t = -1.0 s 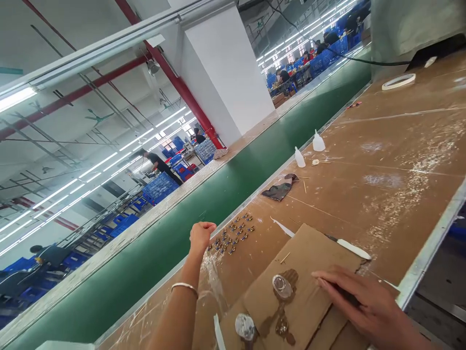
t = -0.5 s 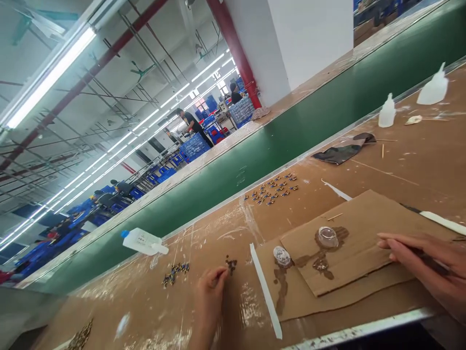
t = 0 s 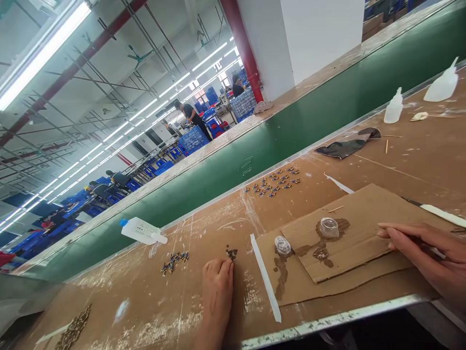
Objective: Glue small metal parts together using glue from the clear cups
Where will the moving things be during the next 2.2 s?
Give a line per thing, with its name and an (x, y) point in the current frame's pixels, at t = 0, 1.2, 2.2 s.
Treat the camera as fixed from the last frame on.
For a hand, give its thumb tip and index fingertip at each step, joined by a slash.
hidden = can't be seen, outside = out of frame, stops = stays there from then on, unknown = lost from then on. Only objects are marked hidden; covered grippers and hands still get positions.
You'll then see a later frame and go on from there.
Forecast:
tiny dark metal cap: (232, 259) (247, 273) (248, 276)
left hand: (230, 262)/(233, 264) (243, 276)/(248, 279) (246, 283)/(248, 276)

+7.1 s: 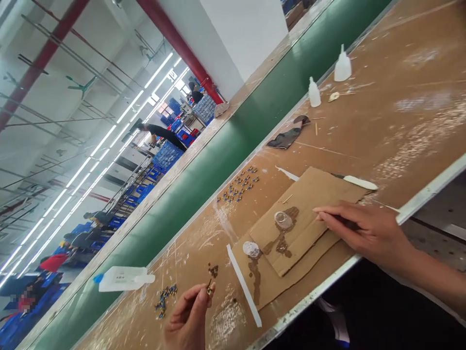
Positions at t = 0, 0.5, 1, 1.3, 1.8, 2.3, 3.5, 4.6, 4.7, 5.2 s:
small brass fitting with stem: (210, 286) (269, 221) (280, 211) (283, 209) (284, 208) (265, 220) (233, 298) (236, 295) (237, 296) (257, 314)
tiny dark metal cap: (234, 300) (234, 300) (234, 300) (234, 300) (234, 300) (234, 300) (235, 300) (236, 298) (237, 299) (258, 314)
left hand: (202, 296)/(200, 291) (270, 221)/(267, 225) (281, 212)/(277, 217) (283, 210)/(280, 216) (284, 210)/(281, 216) (265, 222)/(260, 224) (234, 296)/(231, 306) (238, 293)/(234, 304) (238, 293)/(234, 304) (257, 326)/(249, 321)
right hand: (321, 215)/(314, 213) (328, 209)/(317, 208) (331, 205)/(321, 206) (334, 204)/(323, 207) (332, 205)/(322, 207) (336, 205)/(325, 205) (325, 213)/(320, 211) (327, 211)/(319, 211) (327, 211)/(319, 210) (297, 296)/(289, 299)

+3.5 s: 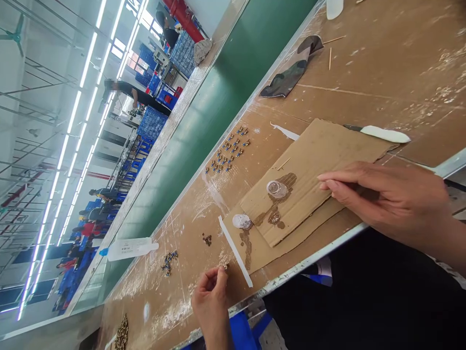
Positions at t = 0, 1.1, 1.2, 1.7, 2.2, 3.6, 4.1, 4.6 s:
small brass fitting with stem: (224, 266) (228, 263) (228, 263) (246, 285) (271, 307) (265, 322) (266, 322) hidden
tiny dark metal cap: (228, 265) (229, 264) (229, 265) (248, 281) (274, 297) (270, 307) (270, 308) hidden
left hand: (225, 266)/(224, 272) (229, 262)/(227, 269) (229, 262)/(227, 269) (245, 297)/(238, 290) (260, 311)/(263, 303) unknown
right hand: (329, 181)/(323, 180) (333, 180)/(321, 180) (333, 179)/(322, 179) (286, 278)/(277, 281) (281, 313)/(274, 308) (277, 320)/(269, 316) (277, 324)/(271, 319) (304, 255)/(289, 250)

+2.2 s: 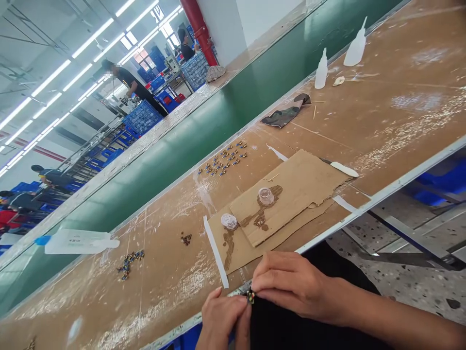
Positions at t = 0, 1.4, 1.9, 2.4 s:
small brass fitting with stem: (250, 297) (246, 305) (247, 305) hidden
right hand: (262, 296)/(255, 293) (258, 302)/(250, 300) (257, 306)/(252, 303) (289, 239)/(279, 234)

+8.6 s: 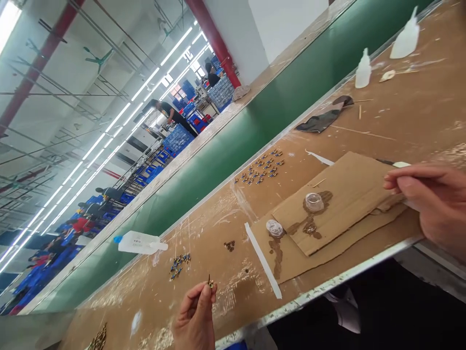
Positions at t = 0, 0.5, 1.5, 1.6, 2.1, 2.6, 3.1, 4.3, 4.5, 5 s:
small brass fitting with stem: (210, 283) (286, 224) (323, 186) (322, 187) (324, 186) (322, 188) (252, 260) (248, 268) stops
left hand: (208, 291)/(203, 288) (287, 229)/(275, 226) (324, 185)/(318, 190) (324, 185)/(317, 190) (326, 185)/(319, 190) (325, 187)/(318, 191) (253, 262)/(243, 261) (249, 265)/(244, 271) stops

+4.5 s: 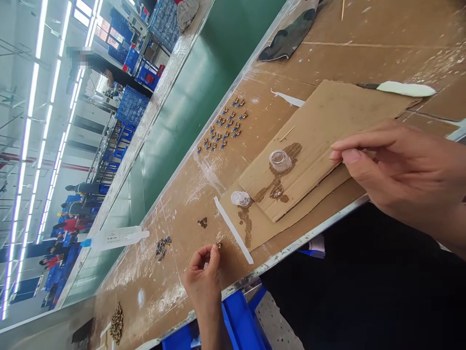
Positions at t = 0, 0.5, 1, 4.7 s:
small brass fitting with stem: (218, 245) (220, 244) (218, 248) (210, 221)
tiny dark metal cap: (220, 245) (222, 245) (221, 247) (213, 219)
left hand: (218, 245)/(215, 249) (219, 244)/(218, 249) (221, 255)/(217, 256) (209, 230)/(210, 228)
right hand: (341, 156)/(331, 149) (344, 152)/(332, 147) (341, 170)/(330, 165) (340, 185)/(320, 186)

